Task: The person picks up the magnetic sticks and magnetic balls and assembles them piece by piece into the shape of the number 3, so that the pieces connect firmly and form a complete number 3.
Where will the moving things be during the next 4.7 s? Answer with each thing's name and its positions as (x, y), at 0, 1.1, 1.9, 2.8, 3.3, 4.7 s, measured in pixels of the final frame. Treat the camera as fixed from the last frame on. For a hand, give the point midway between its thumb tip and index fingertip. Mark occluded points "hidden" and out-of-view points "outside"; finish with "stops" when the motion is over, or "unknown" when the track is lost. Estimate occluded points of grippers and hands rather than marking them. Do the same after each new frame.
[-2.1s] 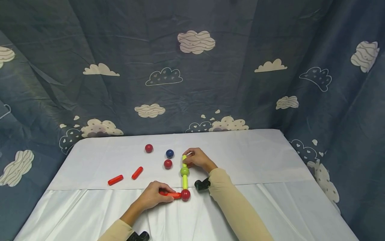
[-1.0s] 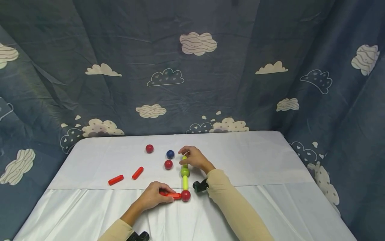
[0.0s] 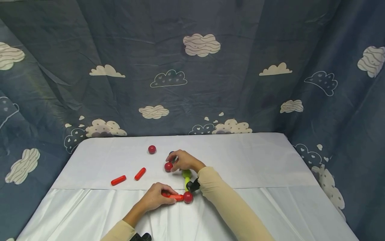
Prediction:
red magnetic ball: (168, 167) (166, 173) (173, 159) (187, 148) (188, 150) (187, 154)
right hand: (175, 166) (172, 172) (177, 159) (191, 147) (192, 148) (192, 152)

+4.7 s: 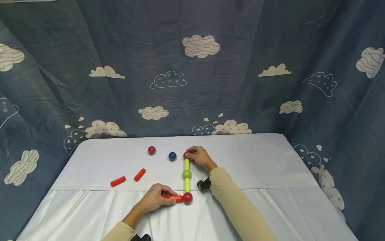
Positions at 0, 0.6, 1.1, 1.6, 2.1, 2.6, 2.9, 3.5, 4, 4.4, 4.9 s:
red magnetic stick: (140, 175) (140, 175) (140, 175) (140, 175) (140, 175) (140, 175) (141, 173) (148, 173) (168, 161) (175, 162) (175, 161)
left hand: (183, 198) (183, 198) (183, 198) (183, 198) (182, 194) (148, 172) (147, 174) (154, 173) (175, 163) (181, 164) (181, 162)
right hand: (191, 153) (195, 159) (194, 162) stops

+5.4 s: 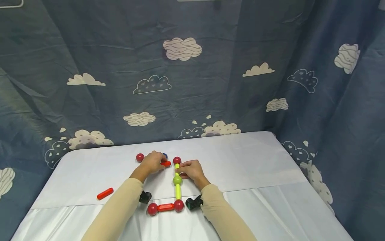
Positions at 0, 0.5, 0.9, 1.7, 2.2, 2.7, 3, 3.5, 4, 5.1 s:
blue magnetic ball: (165, 157) (165, 157) (165, 157) (164, 155) (164, 156) (162, 156) (159, 161) (155, 166) (156, 165) (157, 163)
left hand: (172, 165) (173, 163) (173, 162) (172, 155) (172, 156) (169, 156) (166, 160) (164, 167) (166, 166) (168, 164)

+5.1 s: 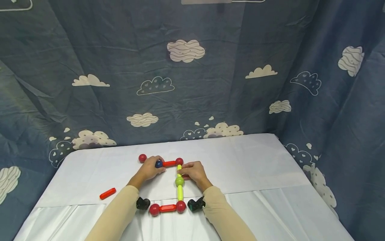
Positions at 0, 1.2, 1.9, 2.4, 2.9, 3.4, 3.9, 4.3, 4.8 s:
red magnetic stick: (108, 193) (108, 193) (108, 193) (108, 194) (108, 192) (118, 189) (143, 181) (157, 179) (165, 181)
left hand: (170, 165) (168, 165) (142, 168) (119, 188) (116, 192) (127, 188) (151, 182) (165, 181) (171, 183)

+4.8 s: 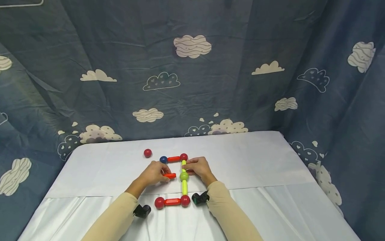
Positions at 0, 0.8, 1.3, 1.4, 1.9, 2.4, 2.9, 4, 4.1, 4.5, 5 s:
red magnetic ball: (147, 153) (147, 153) (147, 153) (147, 153) (147, 153) (148, 153) (148, 153) (146, 166) (148, 170) (153, 175) (159, 179)
left hand: (176, 177) (179, 178) (180, 178) (180, 178) (165, 165) (155, 152) (156, 152) (154, 165) (155, 168) (161, 173) (166, 177)

